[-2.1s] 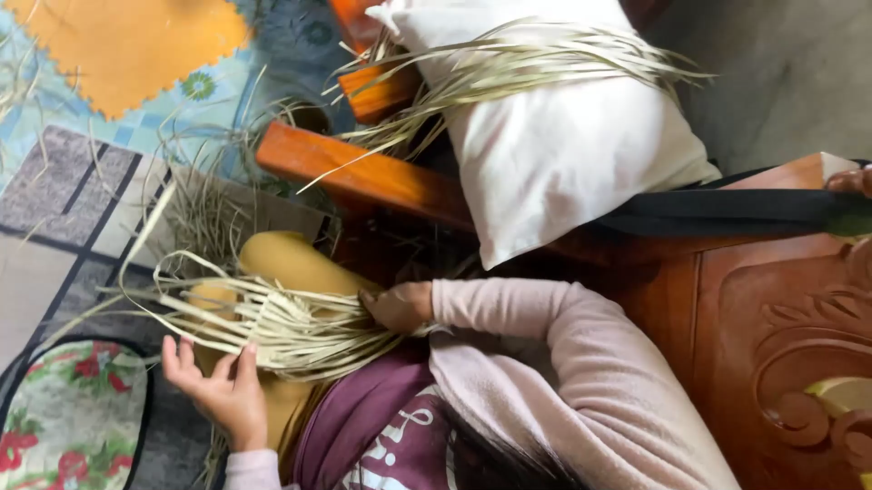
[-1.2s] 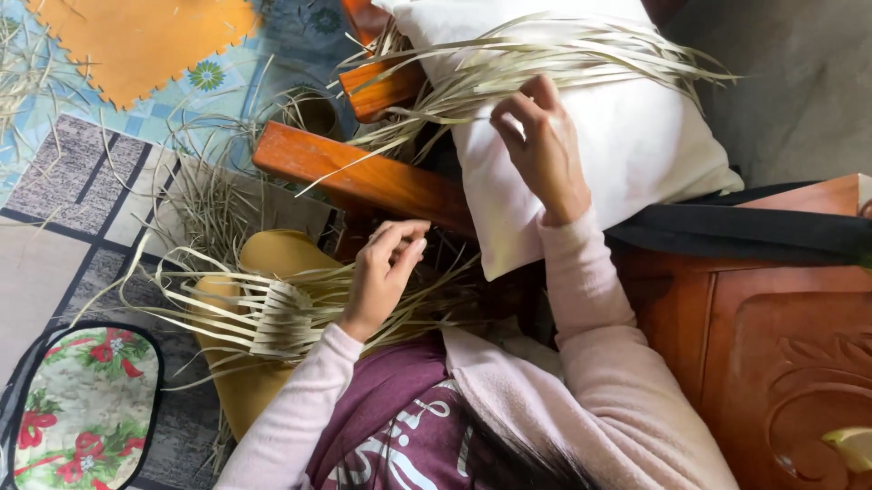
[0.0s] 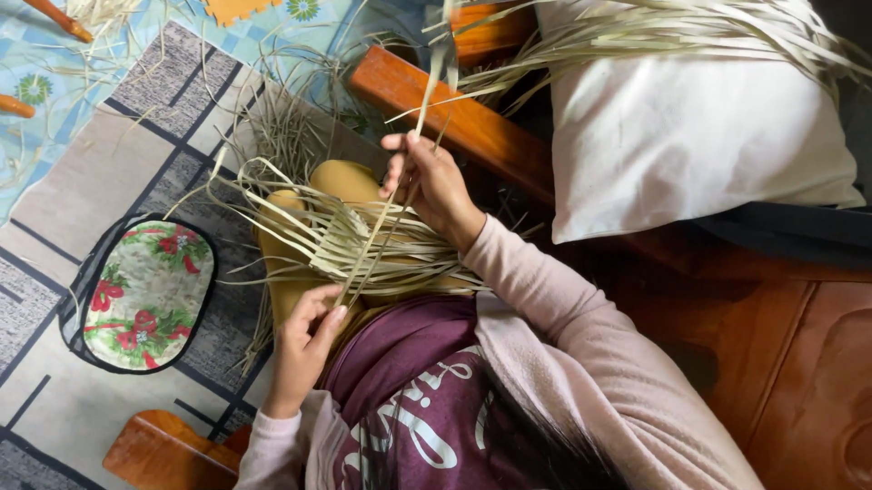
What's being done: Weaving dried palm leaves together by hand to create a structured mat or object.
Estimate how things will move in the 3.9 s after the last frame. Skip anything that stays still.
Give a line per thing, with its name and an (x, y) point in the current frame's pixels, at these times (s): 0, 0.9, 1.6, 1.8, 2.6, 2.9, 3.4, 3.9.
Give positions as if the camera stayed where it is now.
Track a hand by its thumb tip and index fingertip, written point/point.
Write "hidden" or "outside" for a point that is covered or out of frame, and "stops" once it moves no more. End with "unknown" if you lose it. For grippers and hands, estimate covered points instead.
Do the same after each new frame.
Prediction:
partly woven palm leaf mat: (342, 241) (342, 241) (342, 241) (343, 242) (356, 245) (356, 252) stops
long dried palm leaf strips: (395, 188) (332, 226) (252, 231) (273, 234) (305, 234) (307, 248) (312, 249) hidden
left hand: (342, 312)/(342, 290) (211, 389)/(220, 390) (244, 248)/(249, 249) (271, 239)/(275, 245) (298, 246)/(285, 241) (306, 257)/(292, 265) (309, 261)/(304, 271) (311, 262)/(305, 278)
right hand: (410, 134)/(384, 145) (393, 89)/(375, 99) (275, 152)/(247, 123) (279, 244)/(262, 232) (310, 226)/(314, 219) (311, 238)/(318, 228) (321, 238)/(318, 233) (294, 245)/(296, 247)

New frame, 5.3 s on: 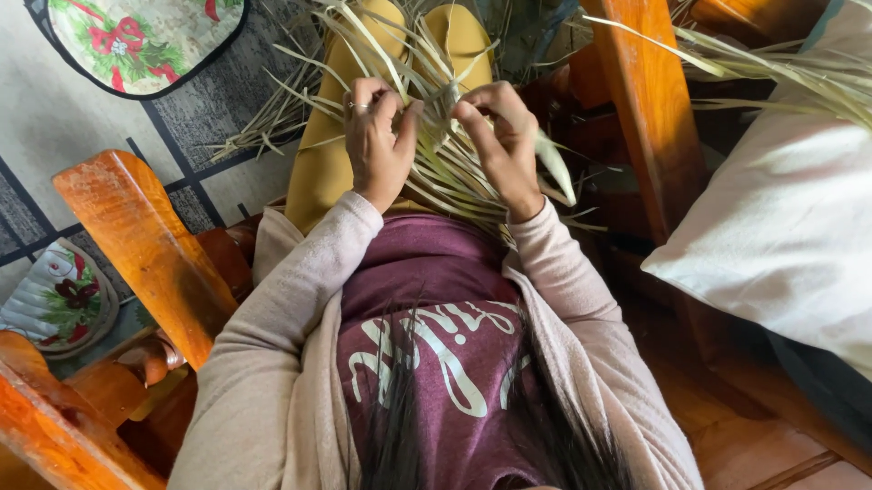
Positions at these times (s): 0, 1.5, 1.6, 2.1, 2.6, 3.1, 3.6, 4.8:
left hand: (416, 101)/(400, 116) (431, 125)/(411, 136) (434, 123)/(417, 125) (425, 119)/(416, 116) (418, 115)/(407, 118) (431, 117)/(417, 132) (439, 122)/(427, 123) (453, 116)/(424, 137)
right hand: (457, 106)/(460, 109) (406, 89)/(430, 97) (403, 84)/(410, 90) (430, 145)/(436, 146) (487, 95)/(490, 99) (437, 141)/(453, 130) (443, 137)/(447, 136) (427, 84)/(450, 94)

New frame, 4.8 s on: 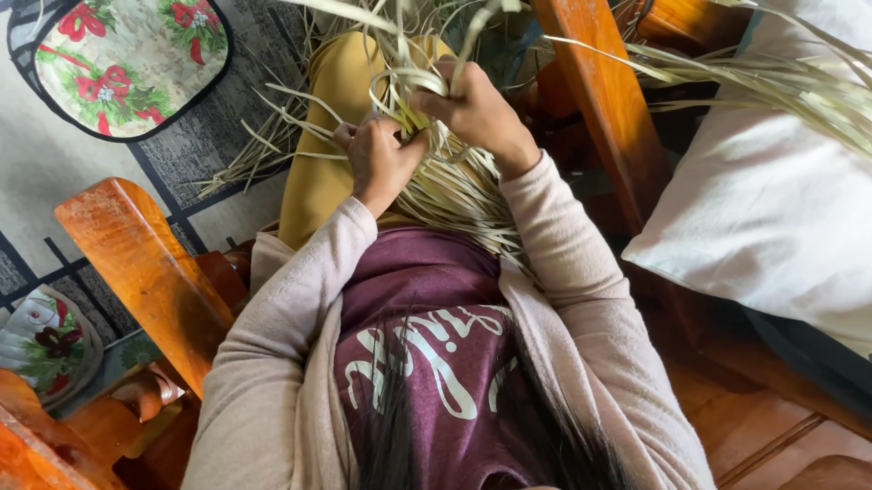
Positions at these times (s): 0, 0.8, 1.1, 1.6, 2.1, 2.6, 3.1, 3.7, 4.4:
left hand: (434, 129)/(409, 150) (422, 120)/(408, 130) (426, 118)/(408, 133) (434, 126)/(414, 139) (449, 130)/(424, 145) (448, 132)/(416, 151) (432, 118)/(408, 152) (423, 119)/(407, 135) (423, 122)/(412, 130)
right hand: (409, 98)/(431, 106) (432, 150)/(436, 144) (475, 92)/(479, 100) (439, 149)/(438, 152) (448, 134)/(453, 140) (426, 106)/(455, 113) (438, 136)/(440, 125) (444, 141)/(457, 134) (439, 139)/(449, 125)

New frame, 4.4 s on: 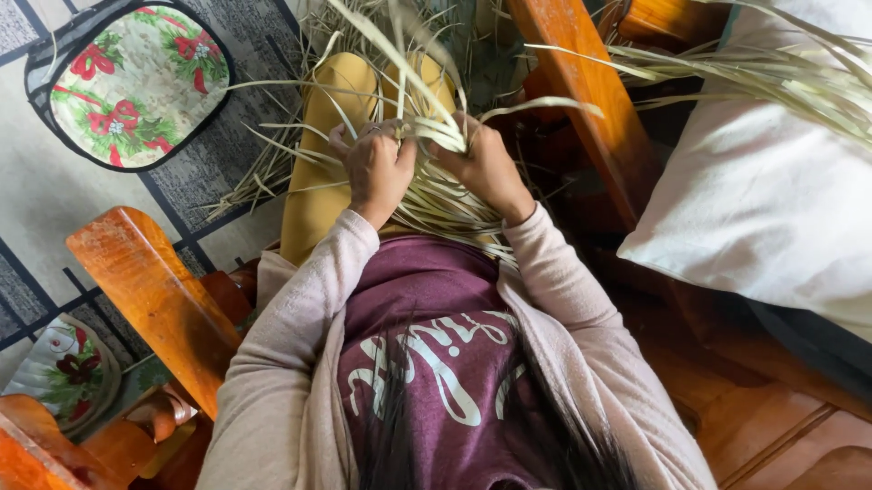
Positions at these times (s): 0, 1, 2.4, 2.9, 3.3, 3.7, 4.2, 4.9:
partly woven palm leaf mat: (424, 152) (423, 148) (415, 152) (425, 145) (407, 157) (407, 166) (411, 173) (389, 166)
left hand: (411, 136)/(402, 144) (430, 125)/(408, 158) (413, 135)/(405, 129) (413, 113)/(417, 111) (408, 113)/(399, 129) (412, 115)/(406, 127) outside/(264, 5) (360, 165)/(356, 159)
right hand: (424, 151)/(434, 137) (426, 120)/(418, 100) (424, 149)/(433, 136) (529, 153)/outside (607, 56)/outside (417, 165)/(453, 100) (462, 215)/(466, 175) (404, 170)/(397, 154)

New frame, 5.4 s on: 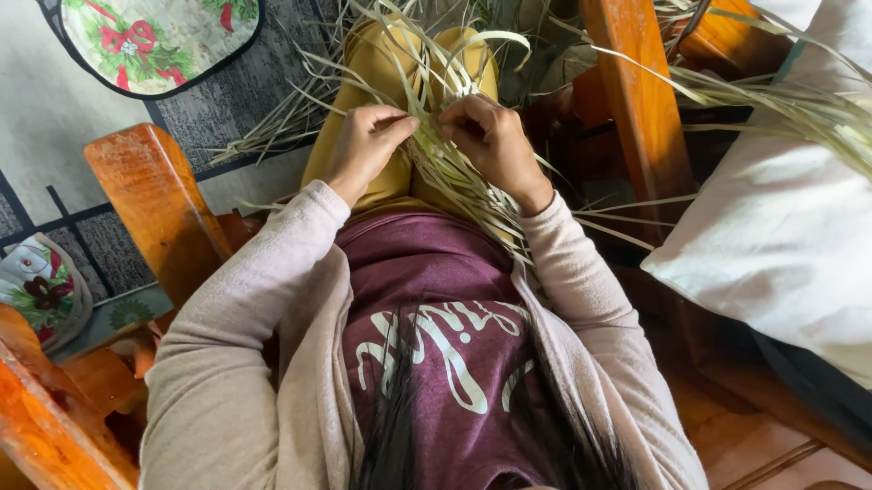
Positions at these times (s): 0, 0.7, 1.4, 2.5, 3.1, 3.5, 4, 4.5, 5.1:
partly woven palm leaf mat: (431, 142) (428, 152) (430, 145) (450, 144) (447, 143) (452, 141) (459, 146) (444, 142) (444, 147)
left hand: (420, 127)/(418, 122) (417, 141)/(416, 147) (413, 121)/(412, 128) (438, 128)/(434, 133) (430, 129)/(425, 131) (437, 120)/(431, 127) (450, 127)/(435, 140) (443, 120)/(432, 130) (430, 120)/(417, 124)
right hand: (443, 127)/(438, 118) (422, 129)/(436, 127) (422, 129)/(431, 125) (422, 101)/(440, 109) (455, 137)/(454, 130) (440, 129)/(462, 138) (441, 98)/(447, 95) (432, 119)/(429, 111) (447, 137)/(453, 127)

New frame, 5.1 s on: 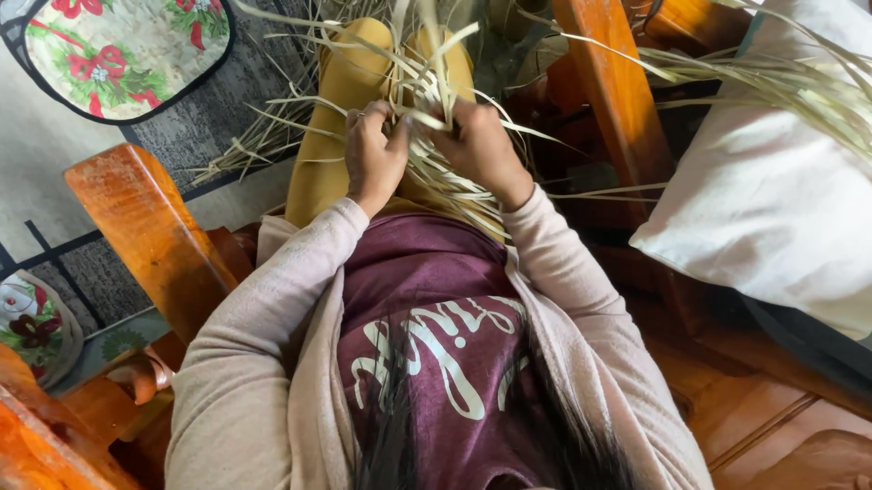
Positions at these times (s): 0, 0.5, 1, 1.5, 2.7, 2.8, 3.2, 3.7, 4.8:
partly woven palm leaf mat: (422, 144) (426, 137) (448, 134) (443, 108) (444, 82) (437, 94) (461, 62) (442, 42) (455, 105)
left hand: (407, 119)/(394, 124) (408, 121)/(403, 124) (436, 123)/(420, 123) (428, 32)/(430, 22) (418, 47)/(435, 10) (392, 52)/(400, 24) (430, 43)/(416, 28) outside (442, 75)/(427, 70)
right hand: (425, 133)/(430, 123) (415, 121)/(427, 133) (439, 72)/(442, 79) (451, 137)/(466, 87) (449, 122)/(489, 69) (451, 128)/(487, 80) outside outside (457, 149)/(502, 87)

